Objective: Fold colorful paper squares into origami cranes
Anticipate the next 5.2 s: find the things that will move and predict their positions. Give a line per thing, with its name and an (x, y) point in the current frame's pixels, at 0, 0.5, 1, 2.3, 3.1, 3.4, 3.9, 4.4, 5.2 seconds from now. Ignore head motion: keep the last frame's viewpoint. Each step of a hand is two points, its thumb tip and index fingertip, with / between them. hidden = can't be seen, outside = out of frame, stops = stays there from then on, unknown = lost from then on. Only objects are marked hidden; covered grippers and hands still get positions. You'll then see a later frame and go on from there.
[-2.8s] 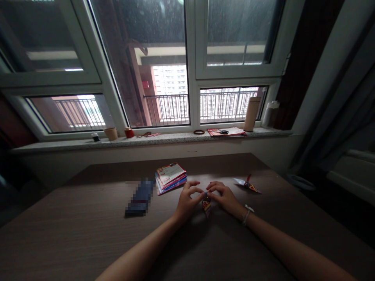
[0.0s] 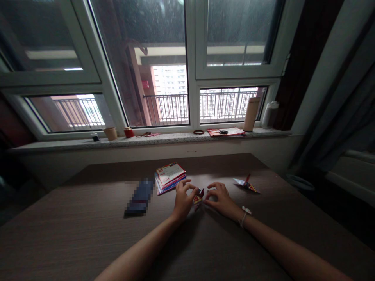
colorful origami crane: (198, 198) (200, 196) (203, 190) (206, 197) (207, 199) (207, 202) (208, 201) stops
left hand: (196, 188)/(197, 191) (194, 186)/(195, 189) (199, 189)/(199, 191) (202, 195)/(200, 196) (204, 197)/(202, 199) (203, 199)/(200, 200) (203, 200)/(200, 201) (202, 196)/(200, 199) (204, 200)/(201, 202)
right hand: (204, 202)/(206, 201) (204, 200)/(203, 199) (206, 194)/(207, 193) (207, 195)/(208, 198) (207, 200)/(209, 201) (208, 201)/(210, 202) (209, 202)/(213, 202) (209, 198)/(213, 201) (213, 202)/(214, 199)

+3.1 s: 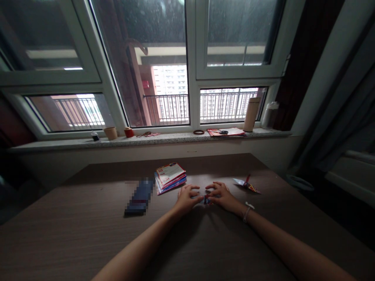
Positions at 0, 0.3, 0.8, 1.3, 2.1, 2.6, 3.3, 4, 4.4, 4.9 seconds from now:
left hand: (204, 197)/(202, 199) (203, 199)/(200, 200) (203, 200)/(200, 201) (202, 196)/(200, 199) (204, 200)/(201, 202) (203, 197)/(200, 200) (205, 204)/(203, 191) stops
right hand: (207, 200)/(208, 201) (208, 201)/(210, 202) (208, 202)/(213, 202) (209, 198)/(212, 201) (213, 202)/(213, 199) (212, 199)/(215, 201) (212, 197)/(214, 201) (211, 199)/(210, 192) (211, 197)/(209, 192) (214, 196)/(211, 193)

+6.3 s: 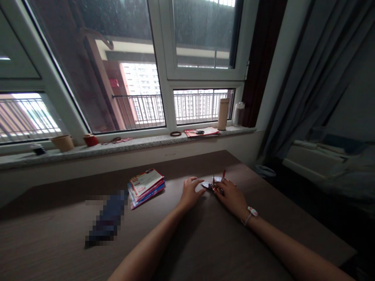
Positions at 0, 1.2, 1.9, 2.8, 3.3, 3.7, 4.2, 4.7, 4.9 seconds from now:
printed paper square: (146, 181) (146, 181) (146, 181) (146, 187) (146, 187) (154, 189) (174, 197) (179, 205) (180, 205)
left hand: (204, 190)/(204, 181) (198, 197)/(200, 192) (160, 196)/(163, 192) (151, 199)/(152, 197) (149, 197)/(151, 200) (156, 196)/(158, 197) (174, 205)/(176, 210) (177, 213)/(179, 207) (179, 215)/(181, 205)
right hand: (217, 190)/(215, 188) (208, 201)/(204, 198) (174, 195)/(166, 191) (160, 194)/(157, 194) (159, 194)/(157, 193) (167, 192)/(164, 193) (187, 204)/(185, 206) (191, 212)/(194, 215) (192, 209)/(190, 208)

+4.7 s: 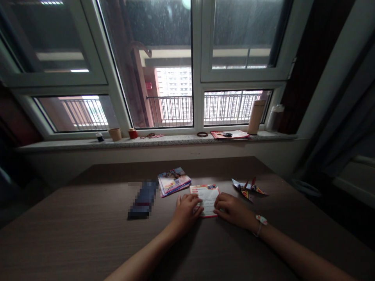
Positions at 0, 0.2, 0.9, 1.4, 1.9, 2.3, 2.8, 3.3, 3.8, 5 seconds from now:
left hand: (201, 208)/(203, 203) (203, 211)/(205, 202) (204, 210)/(205, 197) (203, 209)/(198, 195) (205, 210)/(206, 197) (205, 210)/(205, 196) (204, 210)/(204, 197) (203, 211)/(204, 197) (209, 218)/(208, 203) (199, 203)/(201, 186)
right hand: (215, 211)/(217, 214) (216, 208)/(214, 207) (212, 210)/(205, 196) (211, 210)/(213, 191) (212, 208)/(205, 197) (212, 208)/(207, 194) (213, 208)/(213, 192) (214, 207)/(208, 196) (213, 215)/(210, 196) (218, 196)/(215, 192)

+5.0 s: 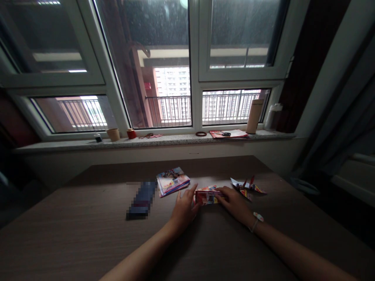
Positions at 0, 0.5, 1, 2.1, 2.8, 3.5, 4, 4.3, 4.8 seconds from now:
left hand: (198, 203)/(200, 186) (200, 205)/(203, 200) (199, 205)/(203, 199) stops
right hand: (217, 195)/(214, 191) (215, 201)/(212, 195) (213, 204)/(212, 197) stops

